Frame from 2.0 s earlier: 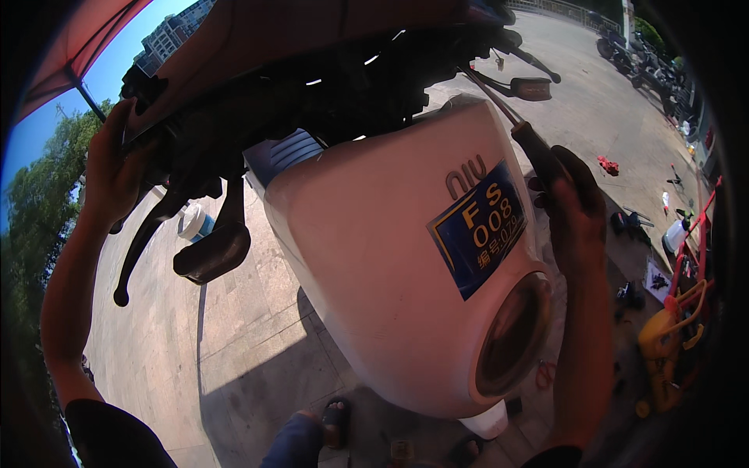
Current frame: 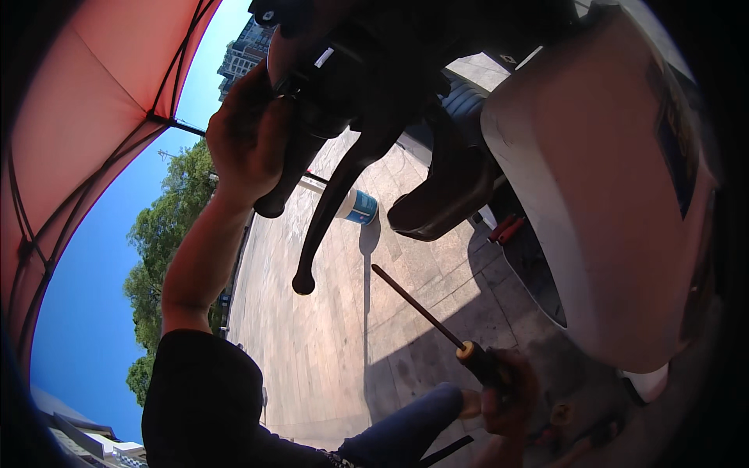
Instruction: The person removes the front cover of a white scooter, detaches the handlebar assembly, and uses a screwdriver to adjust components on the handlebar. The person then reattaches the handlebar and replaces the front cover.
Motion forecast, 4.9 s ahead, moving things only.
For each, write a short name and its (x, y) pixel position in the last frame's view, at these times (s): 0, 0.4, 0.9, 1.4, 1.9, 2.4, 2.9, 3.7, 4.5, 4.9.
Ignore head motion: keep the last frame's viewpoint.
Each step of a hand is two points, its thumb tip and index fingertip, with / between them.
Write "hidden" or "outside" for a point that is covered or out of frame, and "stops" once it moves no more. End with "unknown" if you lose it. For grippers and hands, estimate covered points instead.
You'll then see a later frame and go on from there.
long screwdriver with black and orange handle: (465, 349) (471, 361) hidden (638, 54) (633, 52) (653, 62) (632, 446) (634, 440) stops
short black-handled screwdriver: hidden hidden (510, 427) (510, 427) (510, 427) (510, 427) (510, 427) (510, 427) (513, 447) (628, 438)
scooter handlebar assembly with dark cover: (410, 29) (414, 22) (407, 1) outside outside outside hidden hidden outside outside
left hand: (262, 105)/(266, 85) (265, 119)/(264, 72) (284, 124)/(269, 83) (236, 159)/(233, 135) (238, 173)/(223, 145) (231, 170)/(214, 149) unknown

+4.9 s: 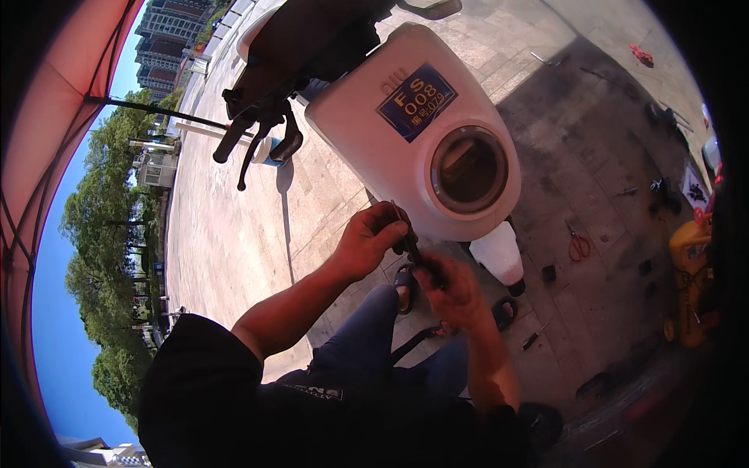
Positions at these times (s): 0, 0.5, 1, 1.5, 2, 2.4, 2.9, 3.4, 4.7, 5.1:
short black-handled screwdriver: (413, 249) (416, 44) (406, 23) hidden hidden hidden hidden hidden hidden hidden
left hand: (405, 228)/(406, 228) (336, 121)/(333, 82) (385, 40)/(364, 19) (380, 24)/(359, 30) (382, 25)/(364, 28) (387, 24)/(369, 20) (383, 23)/(367, 21) (375, 23)/(358, 24) (387, 25)/(374, 20) (387, 27)/(374, 21)
right hand: (420, 275)/(420, 259) (427, 61)/(428, 52) (420, 40)/(425, 46) (390, 31)/(394, 27) (383, 31)/(388, 27) (384, 33)/(389, 28) (380, 29)/(381, 23) (378, 32)/(377, 28) (371, 40)/(370, 39) (374, 40)/(375, 37)

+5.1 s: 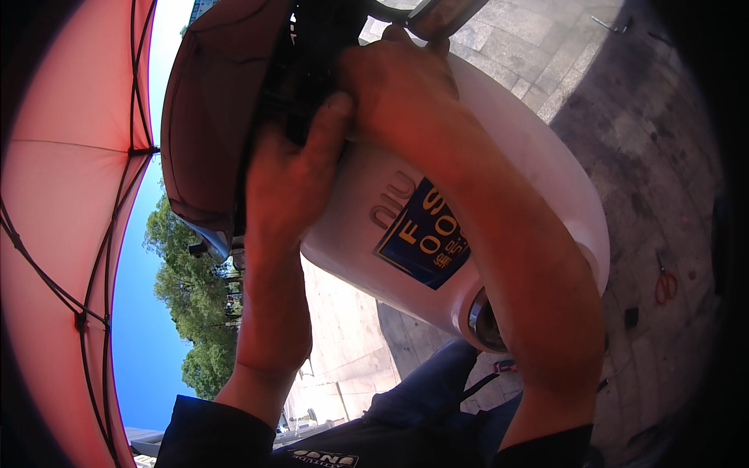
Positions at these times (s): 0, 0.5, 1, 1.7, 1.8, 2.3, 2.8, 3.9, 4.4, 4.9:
short black-handled screwdriver: hidden hidden hidden (363, 49) (365, 50) (456, 231) (335, 311) (332, 268) (314, 176) (311, 157)
scooter handlebar assembly with dark cover: (249, 94) (249, 94) (249, 94) (249, 94) (249, 94) (249, 94) (268, 136) (318, 104) (267, 70) (245, 65)
left hand: (341, 98)/(329, 77) (336, 109)/(313, 83) (328, 118)/(308, 107) (346, 332)/(333, 260) (337, 344)/(328, 283) (285, 320)/(276, 295) (250, 229)/(239, 217) (282, 183)/(272, 168) (267, 190)/(256, 171) (265, 190)/(256, 172)
right hand: (356, 97)/(361, 86) (352, 103)/(351, 93) (347, 78)/(356, 59) (392, 80)/(398, 69) (406, 85)/(408, 73) (447, 251)/(446, 214) (366, 342)/(355, 326) (337, 289)/(340, 275) (329, 209)/(334, 201) (326, 199)/(332, 181)

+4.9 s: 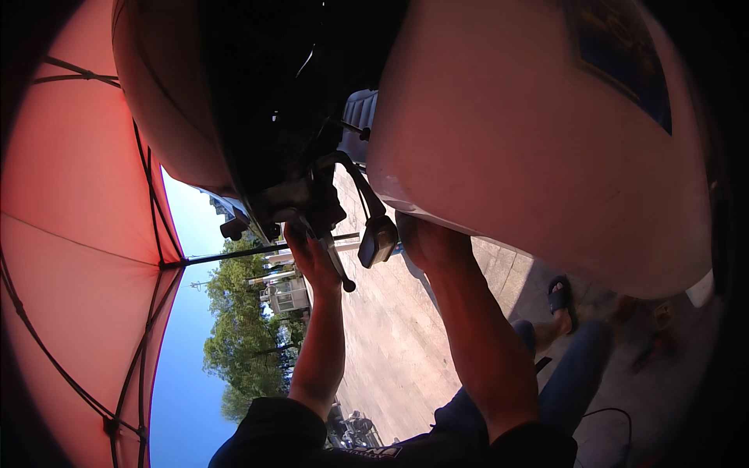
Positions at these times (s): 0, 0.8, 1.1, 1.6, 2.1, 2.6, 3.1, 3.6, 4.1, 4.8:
short black-handled screwdriver: (362, 132) (370, 109) (369, 124) hidden hidden hidden hidden hidden hidden hidden
scooter handlebar assembly with dark cover: (252, 70) (268, 62) stops
left hand: (310, 233)/(293, 213) (364, 221)/(368, 184) (381, 161)/(385, 143) (379, 131)/(385, 127) (378, 153)/(370, 134) (330, 133)/(333, 118) (319, 145)/(333, 121) (309, 147)/(331, 121) (305, 147)/(331, 113) (344, 124)/(347, 100)
right hand: (402, 187)/(401, 164) (394, 148)/(390, 136) (393, 139)/(391, 114) (382, 167)/(384, 139) (426, 309)/(425, 270) (346, 84)/(359, 102) (323, 78)/(336, 100) (318, 77)/(328, 109) (314, 80)/(331, 107) (339, 101)/(361, 107)

